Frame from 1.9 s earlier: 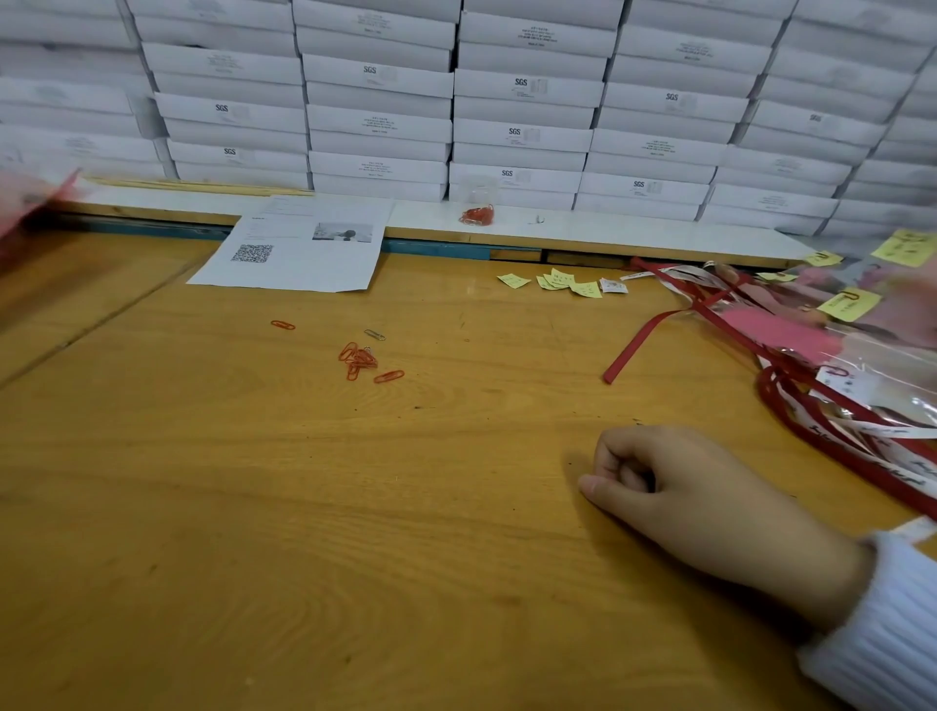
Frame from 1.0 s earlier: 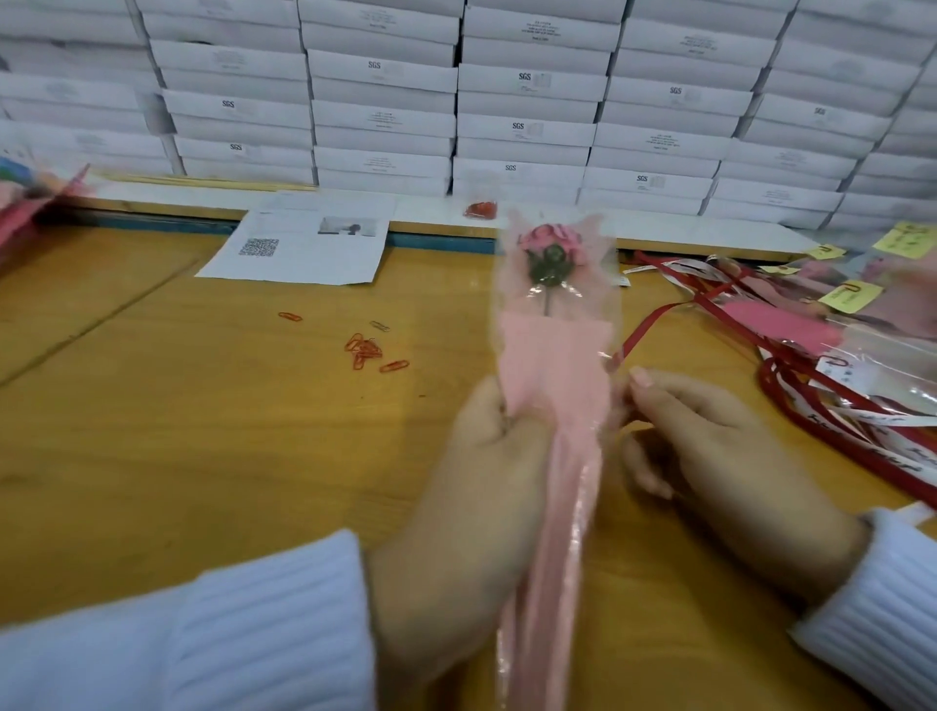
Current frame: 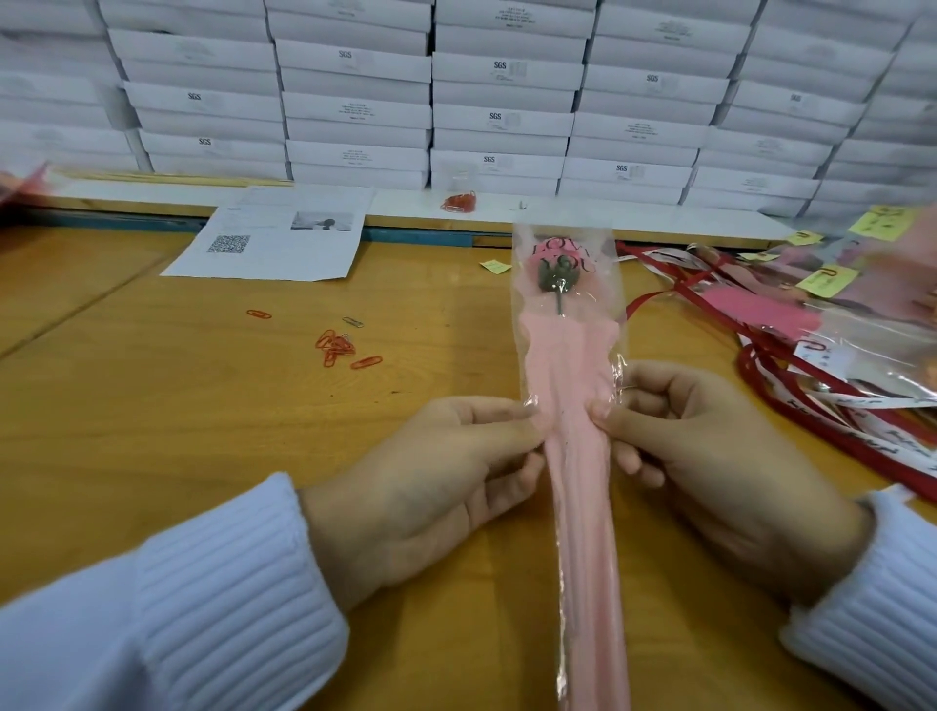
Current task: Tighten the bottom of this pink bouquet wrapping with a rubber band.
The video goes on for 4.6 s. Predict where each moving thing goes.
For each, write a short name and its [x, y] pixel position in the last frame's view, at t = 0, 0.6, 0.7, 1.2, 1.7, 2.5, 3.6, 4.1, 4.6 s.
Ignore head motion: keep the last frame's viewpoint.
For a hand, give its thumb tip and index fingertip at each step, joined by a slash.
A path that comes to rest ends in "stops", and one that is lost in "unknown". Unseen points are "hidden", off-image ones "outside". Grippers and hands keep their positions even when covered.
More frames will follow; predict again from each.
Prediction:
pink-wrapped rose bouquet: [575, 432] [561, 433] [563, 432] [553, 441] [555, 451] [559, 466] [542, 426] [543, 437] [540, 438]
left hand: [558, 433]/[567, 439] [563, 442]/[569, 443] [566, 443]/[570, 446] [554, 445]/[540, 438] [579, 456]/[561, 465] [578, 509]/[563, 481] [535, 420]/[544, 445] [565, 435]/[556, 451] [556, 435]/[541, 456]
right hand: [582, 405]/[578, 408] [581, 434]/[560, 419] [578, 440]/[566, 439] [557, 450]/[558, 468] [551, 469]/[558, 487] [539, 468]/[555, 508] [534, 453]/[548, 464] [532, 463]/[553, 488] [528, 465]/[536, 488]

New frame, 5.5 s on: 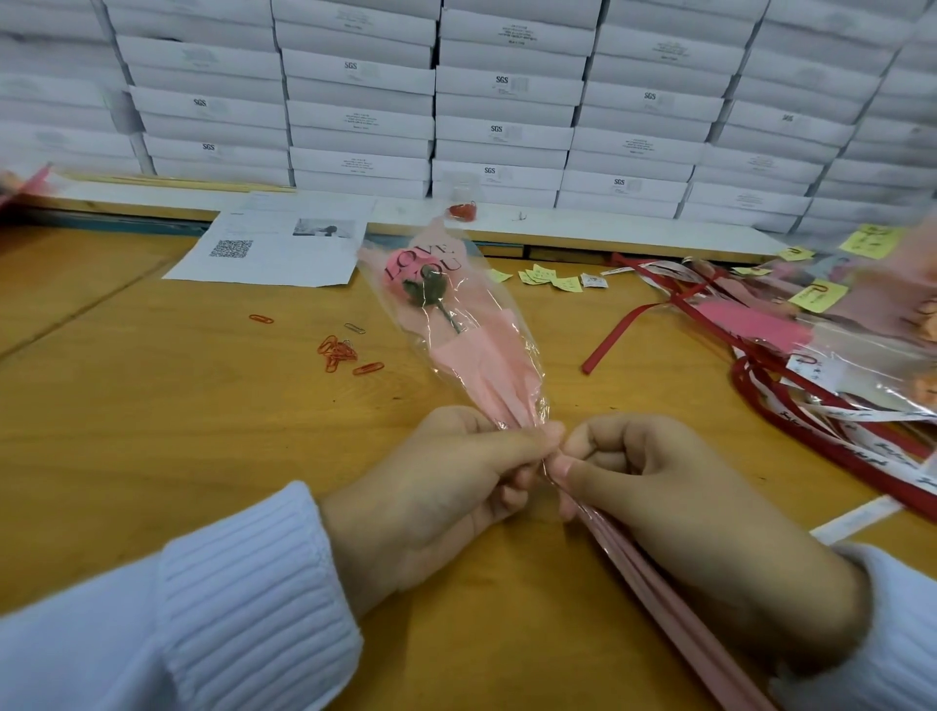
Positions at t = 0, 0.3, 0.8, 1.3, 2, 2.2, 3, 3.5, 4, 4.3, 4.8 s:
pink-wrapped rose bouquet: [536, 440] [530, 438] [548, 428] [541, 427] [544, 419] [546, 423] [508, 353] [493, 315] stops
left hand: [567, 438]/[553, 461] [561, 441]/[545, 461] [568, 437]/[565, 452] [558, 425]/[563, 435] [547, 414]/[551, 427] [549, 414]/[553, 428] [516, 350]/[533, 363] [504, 321]/[520, 333] [507, 314]/[515, 333] stops
right hand: [538, 460]/[547, 501] [530, 470]/[536, 514] [545, 449]/[542, 495] [534, 458]/[543, 494] [530, 450]/[529, 491] [532, 443]/[534, 488] [511, 348]/[519, 393] [532, 225]/[533, 209] [508, 220]/[516, 235] [515, 236]/[519, 245] [524, 224]/[510, 220]

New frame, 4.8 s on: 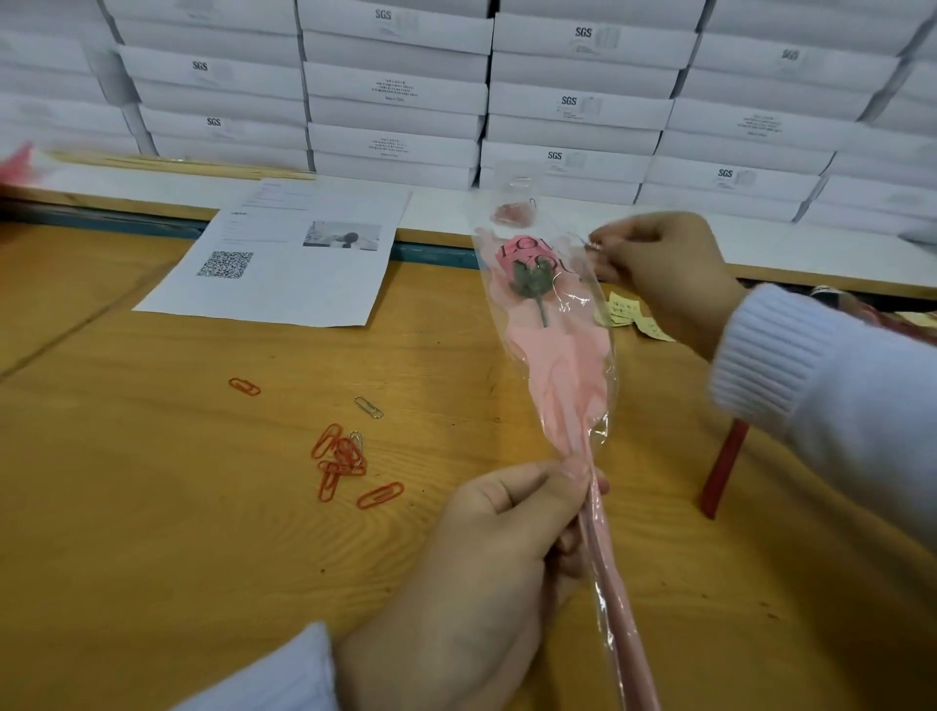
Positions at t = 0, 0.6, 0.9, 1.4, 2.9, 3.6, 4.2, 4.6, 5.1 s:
pink-wrapped rose bouquet: [581, 460] [630, 501] [608, 500] [605, 506] [591, 515] [587, 511] [619, 535] [653, 548] [668, 543]
silver twist tie: [593, 245] [657, 461] [657, 482] [624, 526] [570, 502] [581, 503] [605, 509] [631, 546] [639, 537]
left hand: [605, 475]/[623, 504] [647, 504]/[677, 541] [618, 484]/[661, 534] [615, 484]/[655, 545] [590, 469]/[618, 558] [577, 469]/[627, 505] [630, 493]/[690, 549] [667, 545]/[730, 573] [669, 546]/[704, 563]
right hand: [609, 248]/[591, 244] [635, 483]/[632, 458] [636, 520]/[628, 486] [640, 569]/[632, 563] [585, 534]/[589, 558] [606, 532]/[606, 543] [611, 534]/[571, 502] [641, 515]/[593, 518] [660, 514]/[605, 507]

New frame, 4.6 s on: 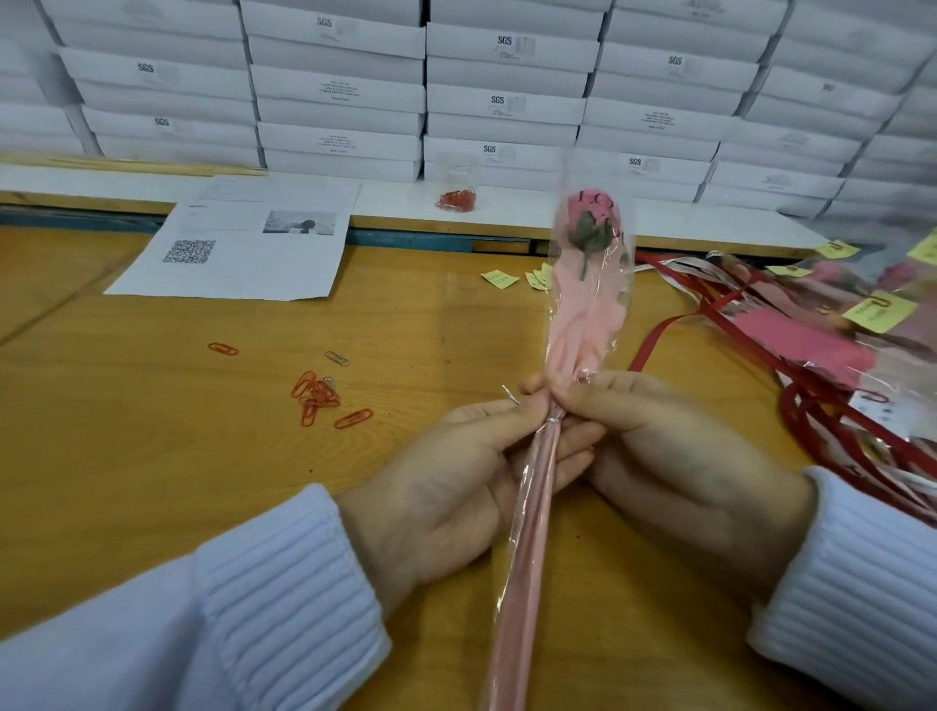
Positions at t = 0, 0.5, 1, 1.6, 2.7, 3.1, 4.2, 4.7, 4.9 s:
pink-wrapped rose bouquet: [556, 408] [567, 404] [565, 408] [545, 415] [558, 431] [556, 431] [546, 428] stops
silver twist tie: [545, 415] [551, 409] [551, 414] [527, 404] [549, 429] [551, 428] [538, 426] stops
left hand: [565, 403]/[604, 410] [565, 401]/[589, 411] [560, 420]/[575, 406] [535, 413]/[519, 357] [542, 427]/[543, 426] [541, 429]/[545, 441] [534, 401]/[525, 456] [539, 417]/[532, 457] [549, 423]/[551, 458]
right hand: [548, 387]/[517, 399] [561, 384]/[527, 393] [551, 385]/[534, 392] [523, 407]/[528, 411] [529, 439]/[527, 423] [530, 438]/[526, 424] [529, 436]/[524, 420] stops

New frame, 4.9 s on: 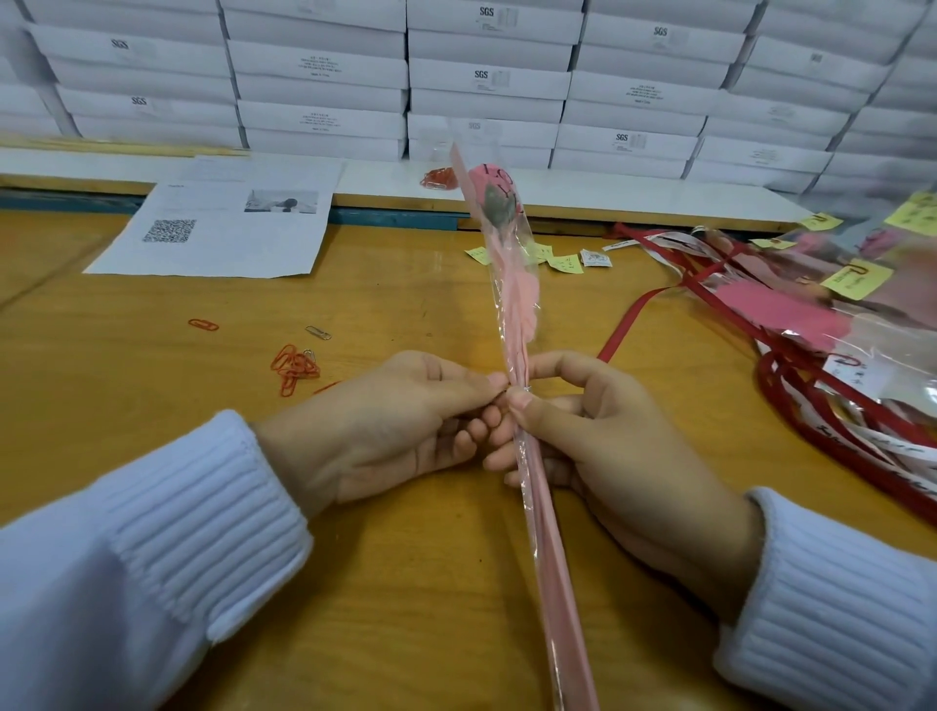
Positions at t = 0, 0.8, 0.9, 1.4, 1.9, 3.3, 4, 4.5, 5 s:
pink-wrapped rose bouquet: [520, 388] [524, 389] [526, 387] [519, 383] [525, 381] [523, 374] [535, 368] [531, 366] [535, 377]
silver twist tie: [512, 386] [514, 386] [509, 383] [501, 387] [518, 378] [516, 372] [532, 359] [531, 355] [531, 375]
left hand: [520, 384]/[522, 417] [510, 389]/[497, 398] [508, 378]/[502, 396] [516, 375]/[508, 413] [508, 366]/[494, 387] [521, 392]/[510, 411] [513, 358]/[557, 402] [521, 379]/[545, 392] [540, 394]/[558, 408]
right hand: [501, 398]/[490, 382] [516, 391]/[485, 378] [507, 389]/[493, 375] [506, 390]/[486, 372] [523, 386]/[489, 361] [517, 387]/[488, 375] [526, 378]/[515, 371] [536, 367]/[517, 359] [529, 379]/[526, 373]

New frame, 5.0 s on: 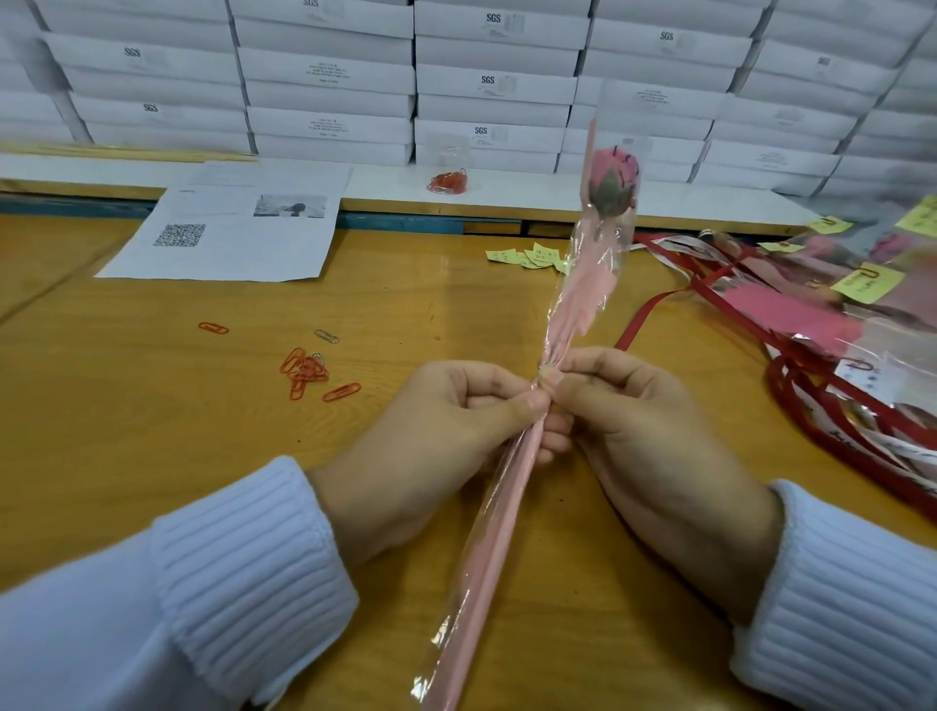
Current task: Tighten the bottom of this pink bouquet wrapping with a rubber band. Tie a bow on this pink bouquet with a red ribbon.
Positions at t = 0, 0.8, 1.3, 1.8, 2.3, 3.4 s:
pink-wrapped rose bouquet: [545, 381] [542, 389] [544, 406] [533, 419] [535, 439] [527, 421]
silver twist tie: [540, 378] [536, 382] [540, 406] [532, 409] [535, 438] [525, 394]
left hand: [550, 397]/[568, 412] [551, 410]/[566, 432] [561, 427]/[571, 457] [545, 442]/[513, 471] [572, 434]/[512, 469] [532, 404]/[515, 439]
right hand: [538, 383]/[536, 377] [533, 376]/[508, 397] [527, 391]/[531, 374] [527, 410]/[521, 382] [735, 348]/[772, 359] [840, 298]/[823, 295]

